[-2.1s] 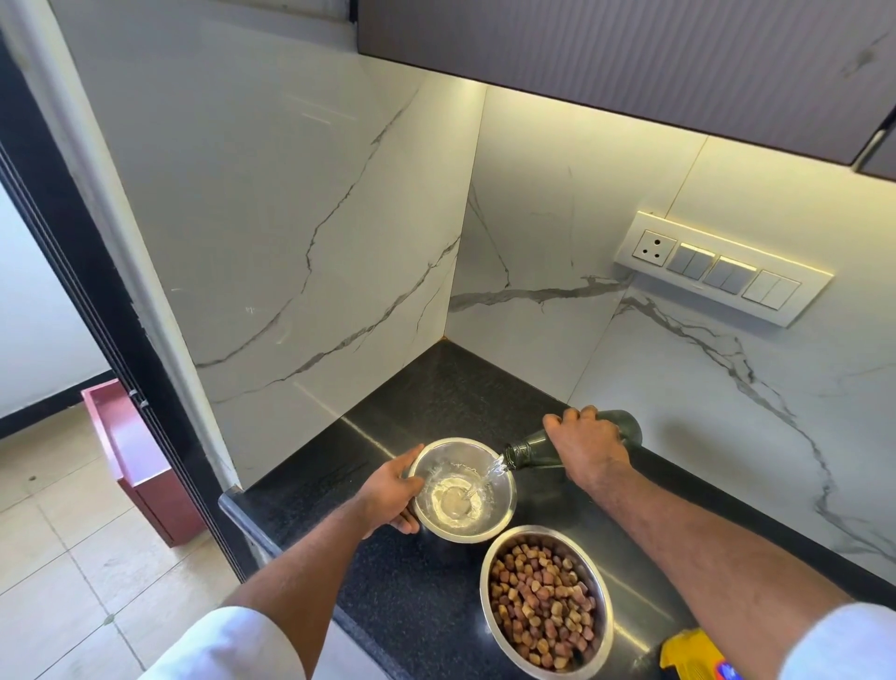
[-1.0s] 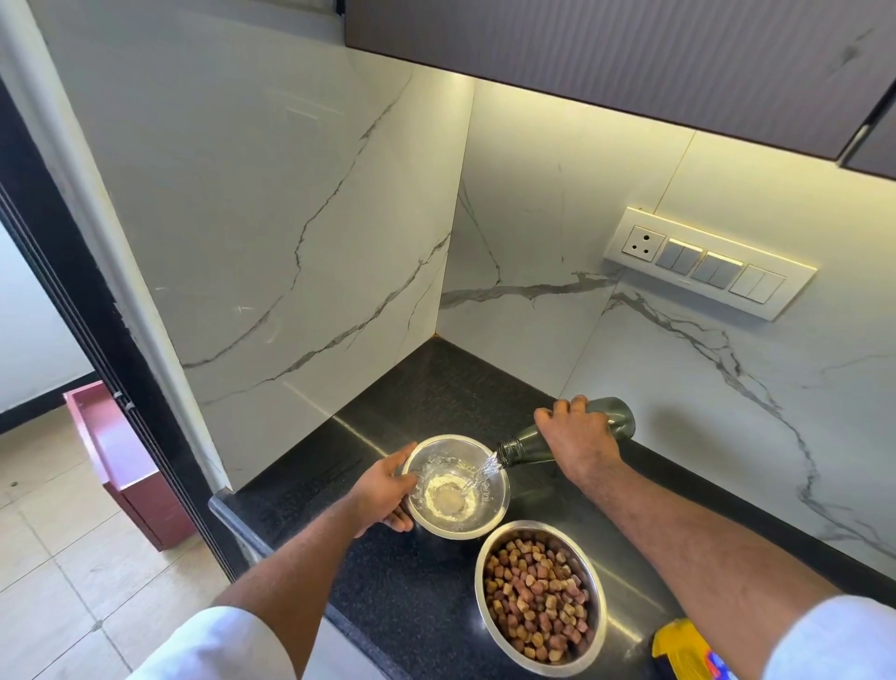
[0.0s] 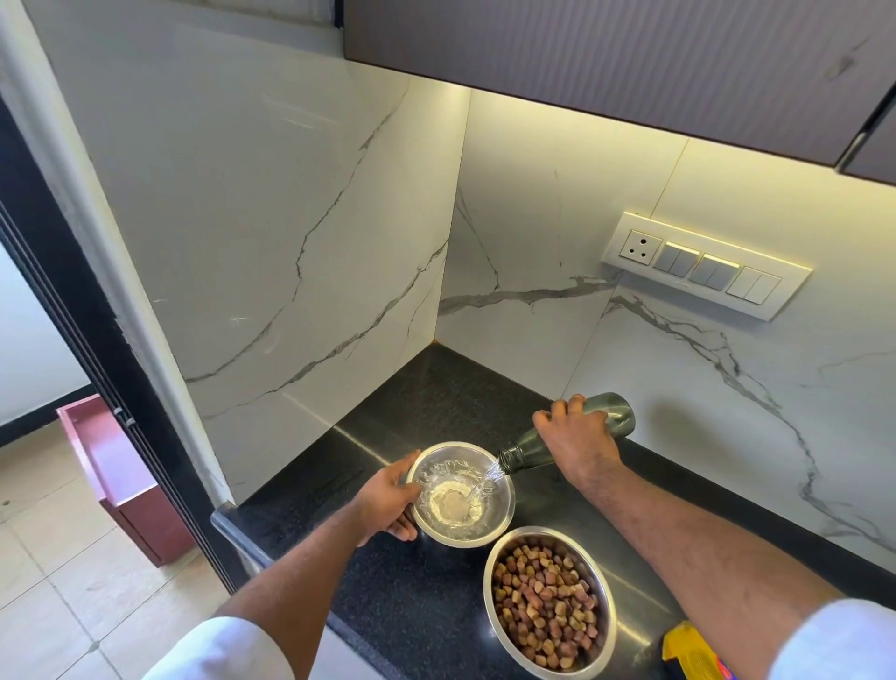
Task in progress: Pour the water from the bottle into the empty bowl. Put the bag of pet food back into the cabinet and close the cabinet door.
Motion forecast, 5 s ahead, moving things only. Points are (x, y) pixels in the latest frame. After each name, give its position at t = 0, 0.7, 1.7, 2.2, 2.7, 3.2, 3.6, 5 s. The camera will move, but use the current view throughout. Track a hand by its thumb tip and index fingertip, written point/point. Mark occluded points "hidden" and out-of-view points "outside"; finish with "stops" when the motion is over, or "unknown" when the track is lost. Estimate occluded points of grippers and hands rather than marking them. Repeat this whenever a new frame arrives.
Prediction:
dark green water bottle: (568, 432) (565, 450) (604, 453) (651, 457) (645, 468) stops
brown cabinet door labeled WS 19: (602, 67) (602, 67) (602, 67) (602, 67) (602, 67) (602, 67) (602, 67) outside
left hand: (422, 489)/(416, 456) (419, 491)/(417, 456) (447, 436)/(449, 419) (554, 442)/(556, 427) (563, 451)/(563, 434) (561, 429)/(557, 403) (624, 268)/(599, 221) unknown
right hand: (570, 467)/(551, 417) (560, 483)/(547, 432) (575, 462)/(613, 432) (624, 454)/(661, 446) (618, 466)/(655, 456) (639, 449)/(714, 457) (739, 188)/(742, 193) unknown

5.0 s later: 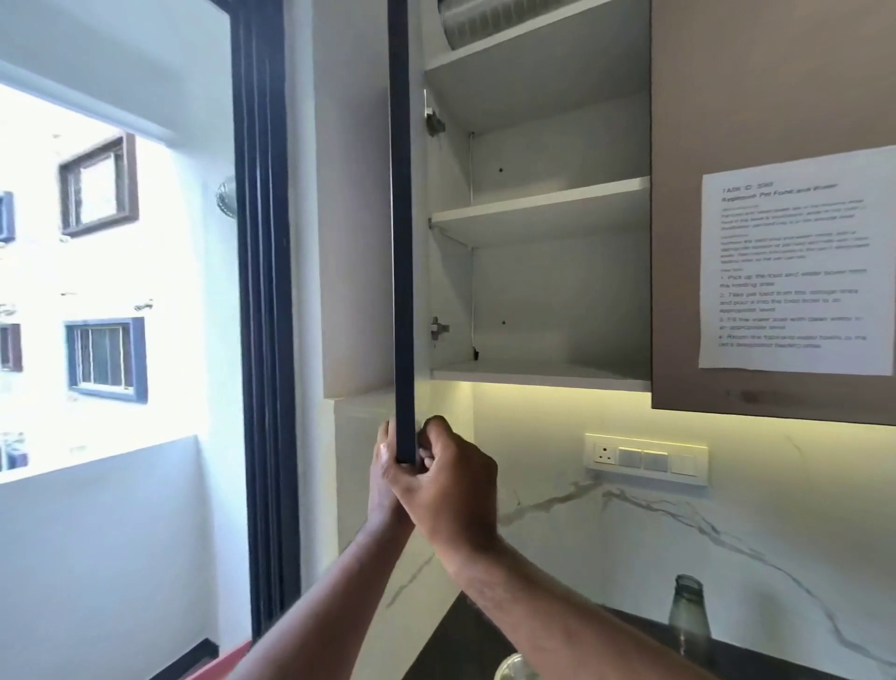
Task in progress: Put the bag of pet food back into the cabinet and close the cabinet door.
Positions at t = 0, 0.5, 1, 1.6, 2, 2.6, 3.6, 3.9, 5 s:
yellow pet food bag: outside outside outside outside outside (699, 556) (578, 319) (578, 321) (574, 314)
brown cabinet door labeled WS 19: (402, 210) (393, 249) stops
right hand: (386, 442)/(419, 455) (353, 483)/(395, 466) outside outside outside (725, 579)/(733, 587) (575, 325)/(595, 324) (565, 334)/(586, 325) (495, 342)/(532, 311)

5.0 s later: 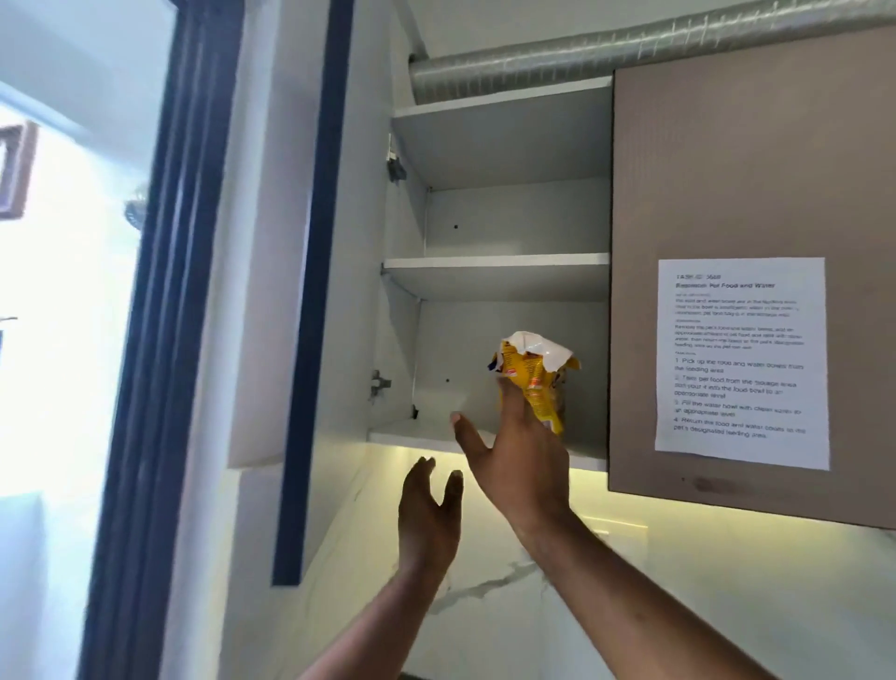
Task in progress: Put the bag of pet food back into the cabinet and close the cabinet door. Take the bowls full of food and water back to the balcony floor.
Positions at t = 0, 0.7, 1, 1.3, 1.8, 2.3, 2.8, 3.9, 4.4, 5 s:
brown cabinet door labeled WS 19: (336, 266) (377, 209) (439, 226) (478, 252) (484, 276) (476, 296) (471, 455) stops
left hand: (454, 475)/(429, 461) (371, 513)/(332, 459) (501, 526)/(454, 459) (561, 551)/(514, 467) (557, 509)/(522, 445) (549, 509)/(518, 453) (524, 665)/(491, 592) outside outside outside
right hand: (457, 414)/(499, 380) (362, 471)/(449, 368) (461, 493)/(478, 405) (571, 496)/(568, 421) (583, 474)/(592, 419) (574, 475)/(592, 422) (569, 658)/(599, 594) outside outside outside

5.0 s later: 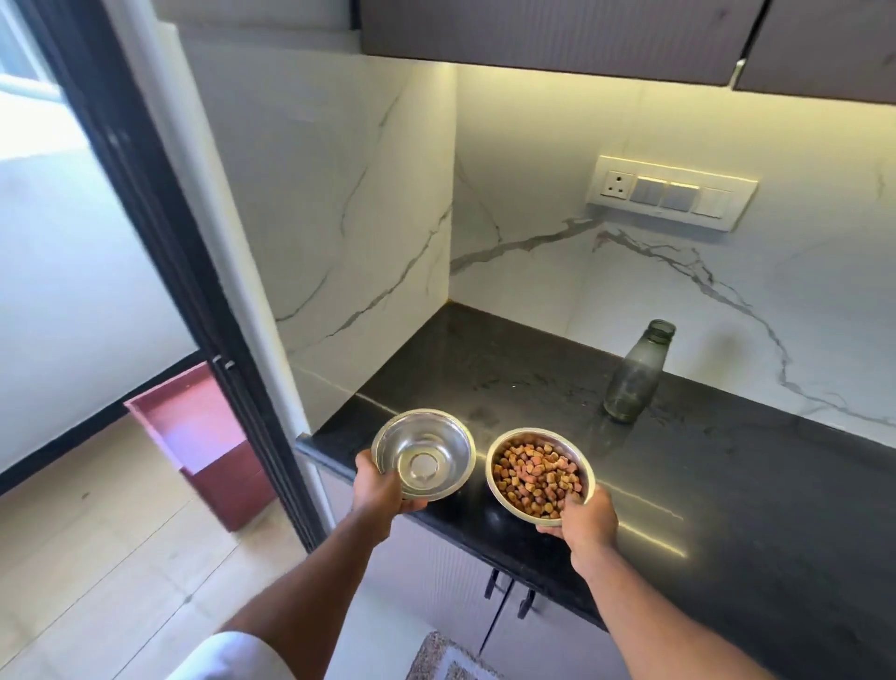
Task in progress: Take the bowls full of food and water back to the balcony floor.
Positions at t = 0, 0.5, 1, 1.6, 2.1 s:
steel water bowl: (423, 454) (255, 552) (49, 659) outside (97, 675)
steel bowl of kibble: (539, 477) (387, 502) (209, 551) (133, 577) (166, 595)
left hand: (409, 465)/(389, 453) (228, 604)/(213, 578) outside outside outside
right hand: (572, 500)/(580, 491) (432, 506)/(430, 493) (266, 553)/(266, 529) (187, 569)/(181, 552) (205, 592)/(202, 575)

